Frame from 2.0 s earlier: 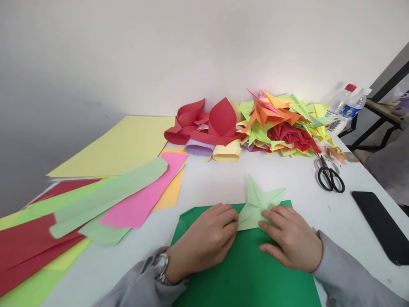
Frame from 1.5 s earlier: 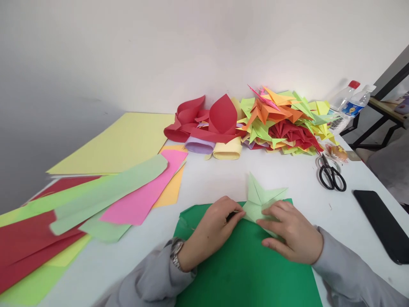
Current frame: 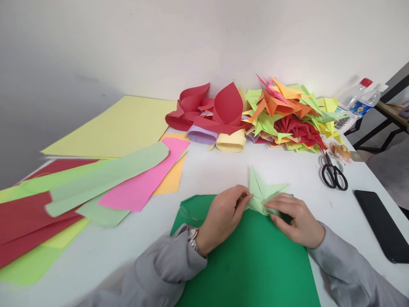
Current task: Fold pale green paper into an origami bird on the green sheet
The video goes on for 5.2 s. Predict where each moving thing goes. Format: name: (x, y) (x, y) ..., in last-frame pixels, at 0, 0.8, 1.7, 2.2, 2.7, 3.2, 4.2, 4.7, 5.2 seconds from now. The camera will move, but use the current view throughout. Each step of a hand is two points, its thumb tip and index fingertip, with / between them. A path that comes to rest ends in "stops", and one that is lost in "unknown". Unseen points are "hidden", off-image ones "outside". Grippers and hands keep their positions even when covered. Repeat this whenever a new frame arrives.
pale green origami paper: (261, 198) (265, 200) (264, 198) (278, 192) (265, 201) (264, 204) (267, 208) (260, 210) (262, 204)
left hand: (249, 194)/(249, 200) (249, 196)/(247, 202) (246, 194)/(245, 198) (266, 210)/(270, 204) (260, 198)/(264, 191) (258, 195)/(258, 185) (259, 205)/(261, 190) (252, 206)/(254, 198) (247, 223)/(260, 219)
right hand: (272, 215)/(262, 209) (298, 198)/(284, 196) (278, 213)/(271, 200) (289, 194)/(279, 195) (276, 202)/(261, 198) (280, 201)/(274, 208) (280, 201)/(282, 206) (272, 206)/(281, 221) (282, 202)/(277, 203)

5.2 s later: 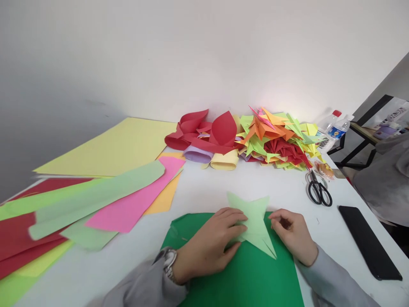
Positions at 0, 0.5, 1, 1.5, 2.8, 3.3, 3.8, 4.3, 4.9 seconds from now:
pale green origami paper: (252, 222) (252, 223) (248, 222) (246, 222) (243, 217) stops
left hand: (237, 242)/(250, 237) (243, 227)/(251, 220) (235, 225)/(248, 218) (237, 224)/(243, 220) (232, 227)/(237, 229) (231, 223)/(236, 226) (232, 235)/(226, 242) (230, 229)/(225, 245) (230, 229)/(224, 244)
right hand: (271, 219)/(267, 221) (262, 230)/(257, 215) (260, 231)/(250, 220) (258, 237)/(249, 231) (255, 239)/(246, 230) (254, 238)/(246, 230) (254, 238)/(247, 230) (254, 238)/(247, 232) (254, 238)/(250, 229)

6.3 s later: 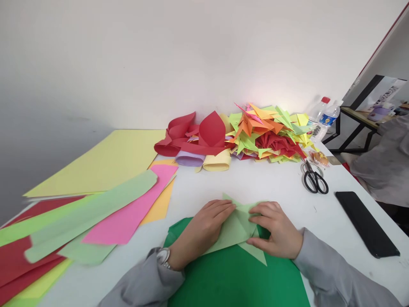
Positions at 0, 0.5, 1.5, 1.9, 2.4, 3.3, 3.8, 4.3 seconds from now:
pale green origami paper: (238, 225) (242, 226) (252, 244) (241, 249) (240, 243) (254, 250) (248, 229) (247, 220)
left hand: (222, 215)/(239, 208) (227, 220)/(240, 209) (238, 233)/(242, 233) (236, 241)/(246, 222) (233, 233)/(239, 219) (239, 244)/(246, 242) (235, 241)/(243, 229) (234, 237)/(235, 244)
right hand: (248, 239)/(247, 226) (256, 220)/(257, 226) (259, 235)/(251, 238) (265, 234)/(251, 237) (259, 237)/(254, 226) (256, 255)/(245, 241) (264, 240)/(251, 236) (253, 236)/(249, 236)

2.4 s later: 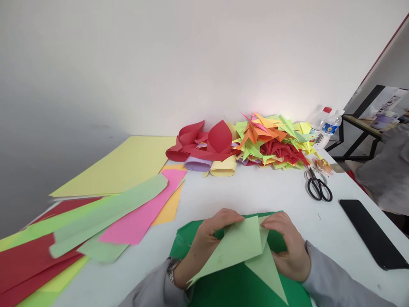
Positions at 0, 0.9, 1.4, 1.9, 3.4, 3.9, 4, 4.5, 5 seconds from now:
pale green origami paper: (246, 246) (259, 253) (254, 232) (252, 225) (246, 227) stops
left hand: (239, 236)/(245, 223) (246, 246)/(252, 245) (242, 243)/(249, 232) (239, 241)/(240, 249) (239, 254)/(242, 250) (237, 248)/(239, 255) (237, 248)/(238, 255) (238, 241)/(243, 248) (237, 240)/(242, 248)
right hand: (264, 242)/(260, 229) (261, 258)/(251, 244) (269, 244)/(256, 239) (257, 241)/(254, 241) (254, 262)/(246, 242) (257, 261)/(243, 233) (257, 261)/(244, 231) (263, 247)/(244, 231) (258, 254)/(243, 232)

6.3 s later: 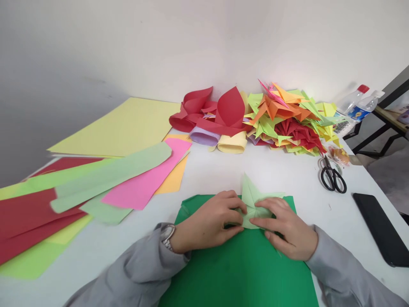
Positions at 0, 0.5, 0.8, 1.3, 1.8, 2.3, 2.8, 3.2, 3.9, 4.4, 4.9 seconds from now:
pale green origami paper: (253, 206) (254, 208) (253, 208) (253, 207) (253, 207) (253, 207) (251, 205) (254, 203) (257, 234) (254, 233) (255, 231)
left hand: (243, 224)/(241, 233) (241, 222)/(238, 234) (241, 225)/(239, 234) (246, 215)/(242, 221) (241, 212)/(237, 217) (239, 210)/(234, 218) (241, 197)/(236, 206) (238, 194)/(242, 202) (255, 216)/(256, 215) (248, 197)/(236, 217) (258, 220)/(258, 214)
right hand: (268, 232)/(251, 223) (259, 241)/(251, 231) (259, 243)/(253, 230) (259, 244)/(252, 230) (257, 246)/(252, 229) (257, 246)/(252, 230) (262, 239)/(253, 210) (270, 218)/(258, 210) (268, 225)/(260, 210) (262, 223)/(260, 224) (262, 220)/(260, 221)

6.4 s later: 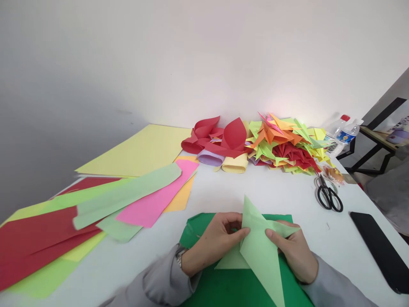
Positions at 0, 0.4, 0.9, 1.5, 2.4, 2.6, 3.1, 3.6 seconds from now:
pale green origami paper: (258, 242) (258, 242) (258, 242) (258, 249) (272, 256) (277, 265) (269, 250) (256, 234)
left hand: (255, 230)/(255, 231) (253, 230)/(253, 231) (252, 229)/(248, 235) (252, 227)/(248, 233) (257, 244)/(265, 239) (257, 281)/(270, 255) (255, 249)/(263, 239) (247, 232)/(255, 224)
right hand: (265, 229)/(267, 239) (266, 230)/(267, 239) (266, 230)/(266, 237) (268, 233)/(262, 236) (271, 233)/(265, 235) (272, 244)/(264, 244) (278, 217)/(268, 227) (267, 240)/(259, 241)

